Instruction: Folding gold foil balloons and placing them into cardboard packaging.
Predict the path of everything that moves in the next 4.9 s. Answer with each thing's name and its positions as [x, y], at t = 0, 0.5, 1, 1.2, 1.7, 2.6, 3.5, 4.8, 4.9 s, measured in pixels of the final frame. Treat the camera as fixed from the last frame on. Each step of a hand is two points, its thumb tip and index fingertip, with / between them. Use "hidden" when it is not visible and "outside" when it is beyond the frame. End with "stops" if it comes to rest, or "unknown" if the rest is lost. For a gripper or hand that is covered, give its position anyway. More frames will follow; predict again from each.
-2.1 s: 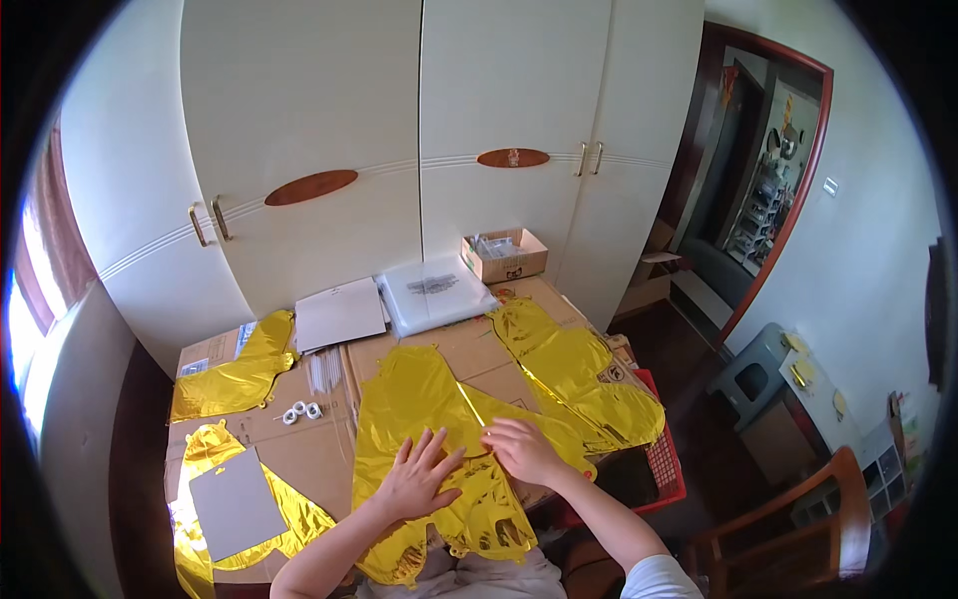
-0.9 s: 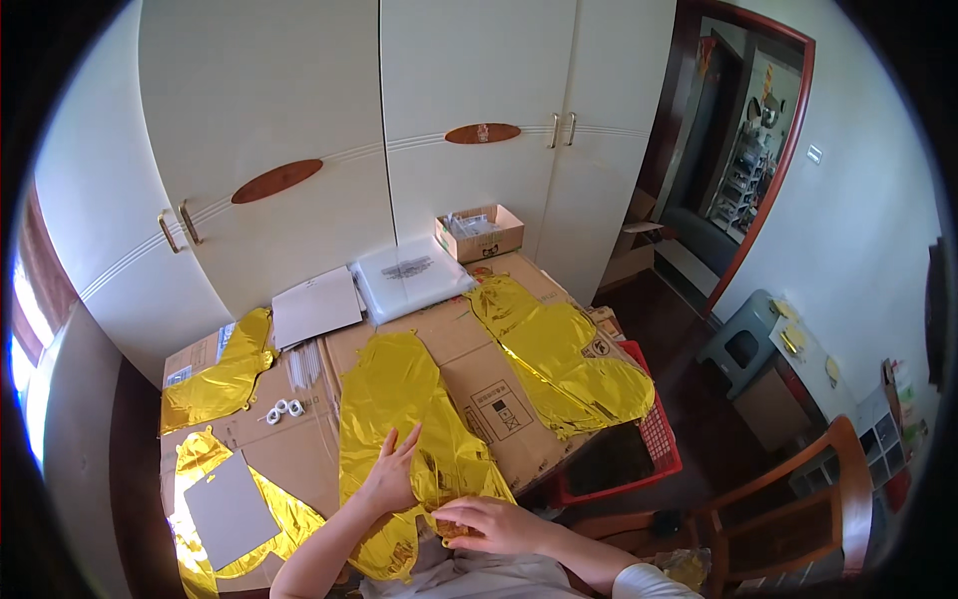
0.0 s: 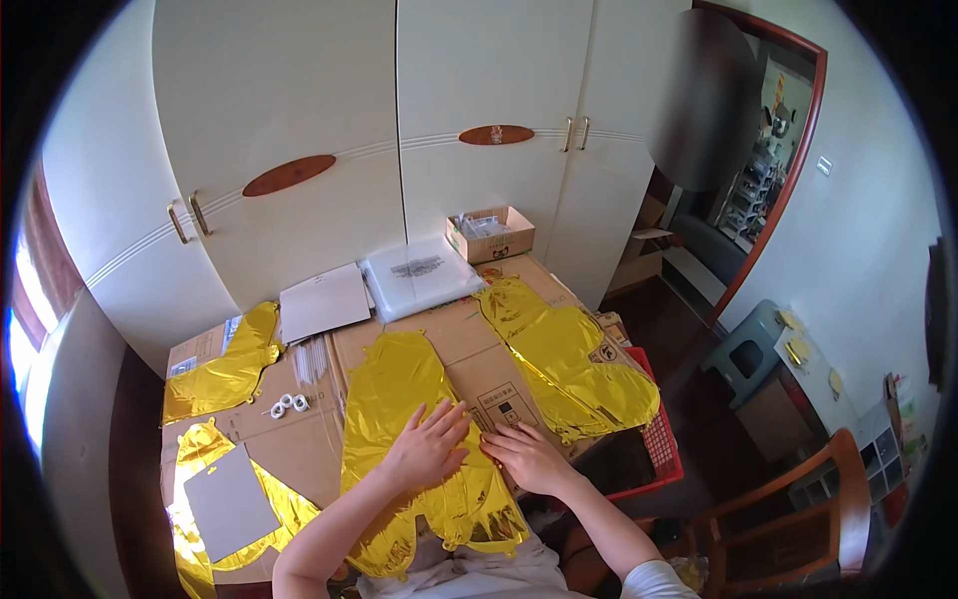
left hand: [465, 453]/[464, 415] [470, 438]/[465, 391] [471, 439]/[466, 389] [471, 439]/[466, 389] [467, 435]/[455, 383] [452, 458]/[455, 416] [448, 460]/[456, 419] [465, 441]/[460, 397] [465, 442]/[461, 398]
right hand: [500, 461]/[486, 444] [498, 477]/[489, 457] [499, 512]/[490, 496] [498, 510]/[491, 494] [506, 503]/[499, 486] [514, 512]/[505, 517] [497, 484]/[492, 463] [521, 494]/[518, 476] [523, 502]/[522, 484]

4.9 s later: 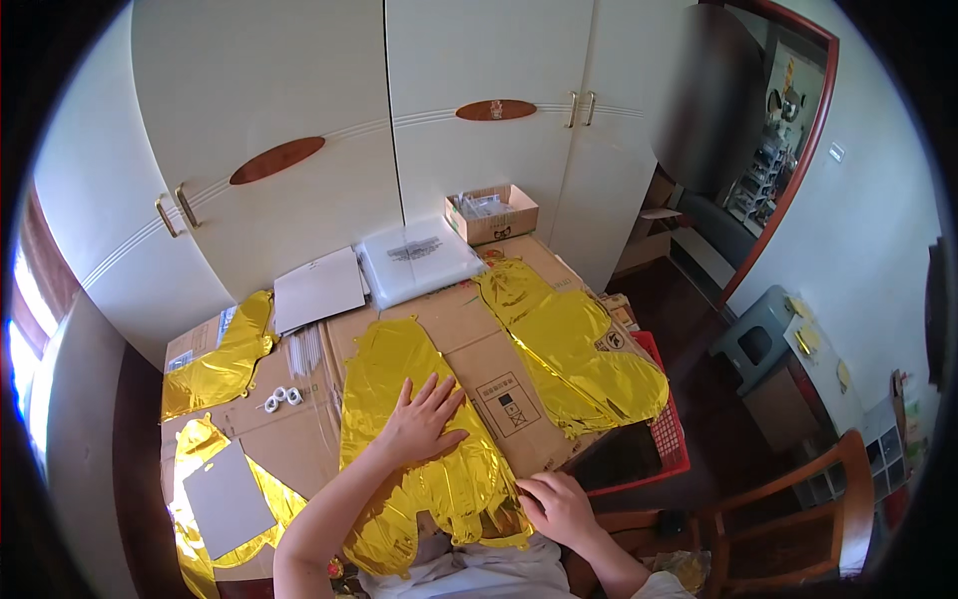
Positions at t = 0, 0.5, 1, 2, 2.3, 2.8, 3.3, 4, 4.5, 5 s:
gold foil balloon: [428, 454] [428, 455] [429, 453] [427, 450] [428, 448] [430, 451] [422, 437] [400, 443] [406, 437] [410, 432]
right hand: [523, 499]/[522, 480] [521, 509]/[523, 496] [521, 479]/[511, 463] [513, 459]/[497, 454] [513, 460]/[498, 455] [514, 461]/[499, 453] [516, 460]/[501, 454] [440, 470]/[420, 455] [419, 462]/[404, 447] [422, 477]/[407, 465]

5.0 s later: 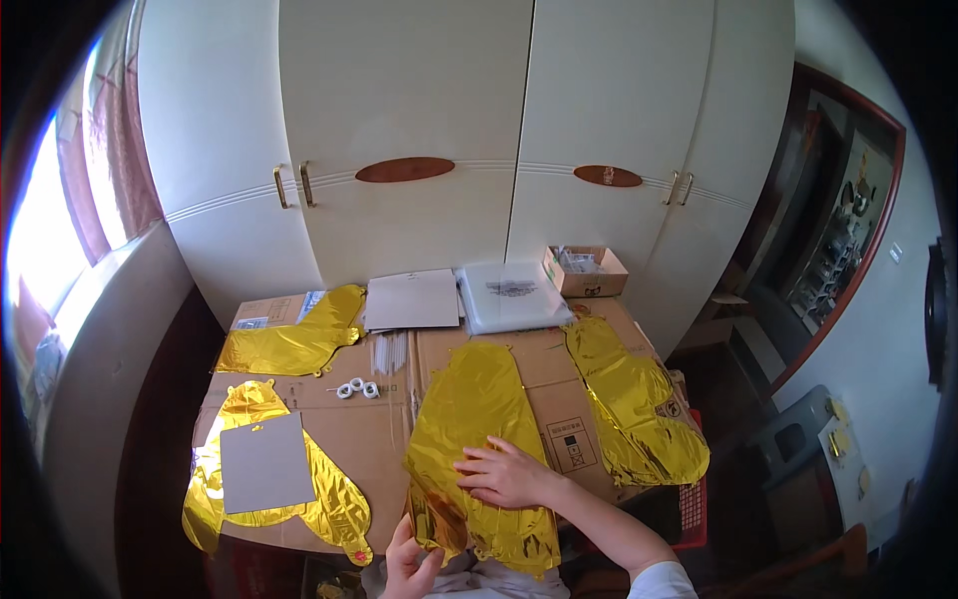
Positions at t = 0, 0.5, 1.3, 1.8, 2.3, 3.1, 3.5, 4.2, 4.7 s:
gold foil balloon: [479, 449] [490, 447] [500, 450] stops
left hand: [438, 549]/[443, 531] [485, 547]/[487, 535] [470, 465]/[454, 419] [471, 469]/[459, 418] [470, 486]/[463, 447] [467, 475]/[461, 426] [464, 468]/[459, 415] [462, 477]/[458, 414] unknown
right hand: [474, 493]/[462, 479] [502, 458]/[492, 446] [518, 476]/[516, 473] [516, 483]/[514, 484] [515, 482]/[511, 480] [517, 485]/[511, 488] [516, 487]/[510, 489] [512, 493]/[502, 492] [516, 477]/[506, 476]

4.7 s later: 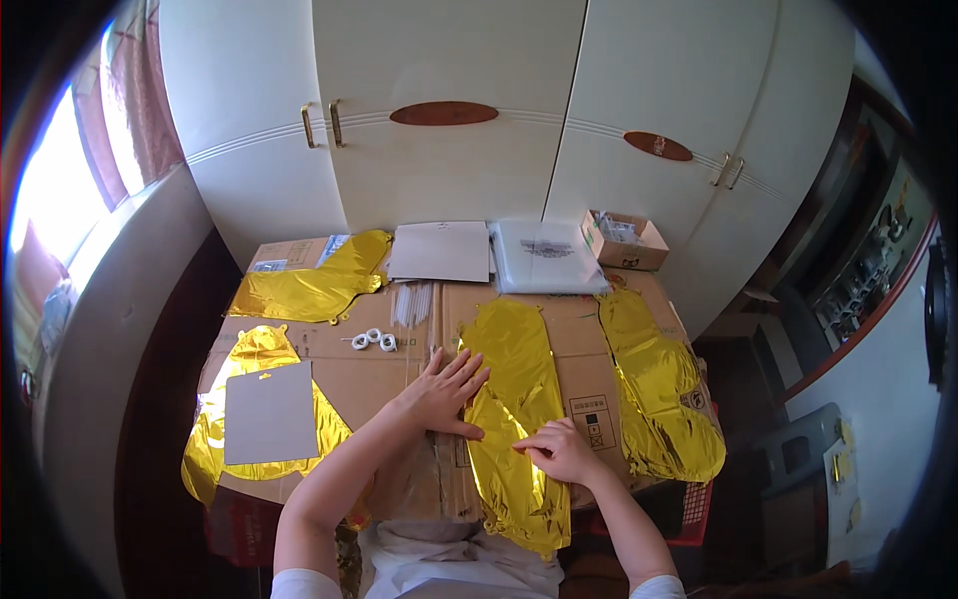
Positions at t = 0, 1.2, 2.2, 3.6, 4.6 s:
right hand: [530, 451]/[519, 448] [541, 481]/[535, 460] [543, 538]/[536, 532] [549, 482]/[551, 461] [546, 482]/[548, 464]

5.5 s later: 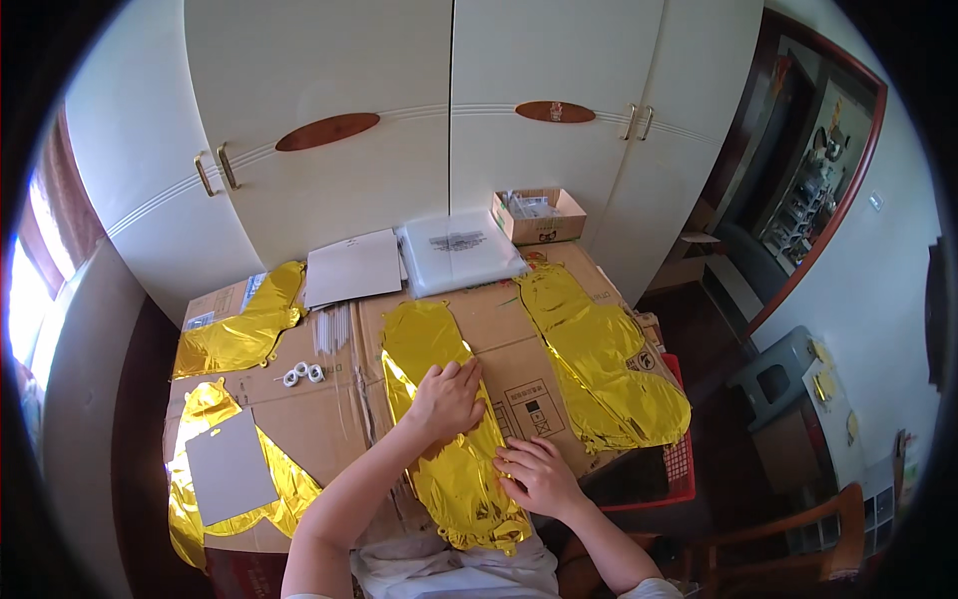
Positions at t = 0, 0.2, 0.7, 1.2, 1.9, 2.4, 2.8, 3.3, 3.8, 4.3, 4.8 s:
left hand: [479, 398]/[475, 366] [478, 393]/[476, 361] [479, 392]/[469, 348] [488, 408]/[467, 349] [487, 408]/[468, 349] [487, 408]/[468, 351] [485, 400]/[468, 351] [479, 396]/[471, 354] [476, 390]/[466, 352] [493, 459]/[501, 436] [482, 412]/[477, 374]

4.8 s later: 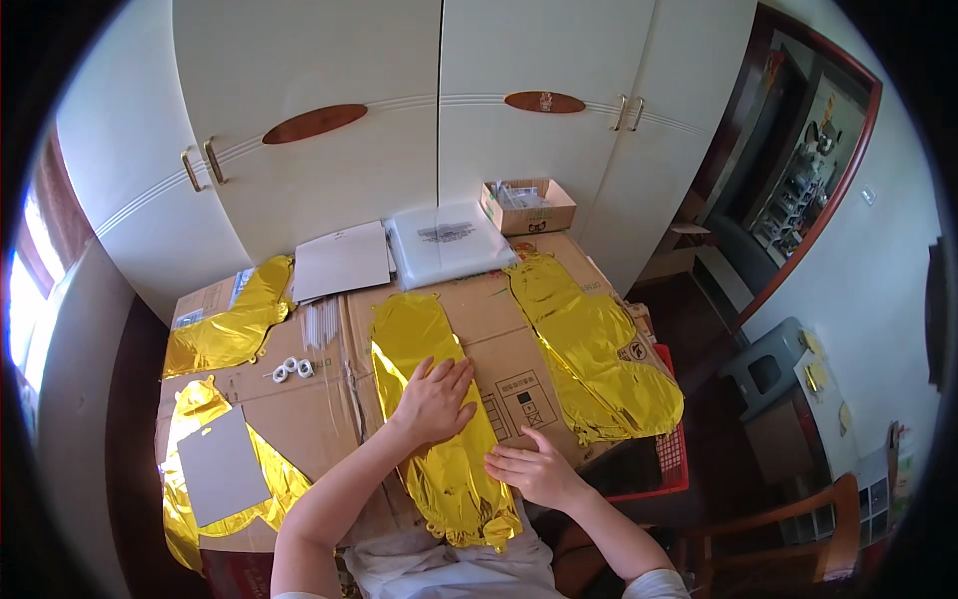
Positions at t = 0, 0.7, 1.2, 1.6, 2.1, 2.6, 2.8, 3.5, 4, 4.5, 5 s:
left hand: [472, 404]/[466, 366] [472, 374]/[453, 334] [477, 385]/[453, 333] [474, 383]/[453, 334] [475, 384]/[453, 334] [481, 397]/[455, 335] [474, 373]/[444, 321] [449, 383]/[436, 339] [424, 461]/[429, 415] [418, 463]/[417, 417] [405, 433]/[397, 391]
right hand: [505, 476]/[489, 468] [507, 475]/[489, 468] [522, 465]/[504, 458] [486, 433]/[482, 415] [501, 467]/[488, 428] [503, 470]/[493, 437] [502, 469]/[493, 438] [502, 463]/[496, 432] [433, 368]/[416, 355] [406, 357]/[390, 332] [409, 366]/[393, 360]

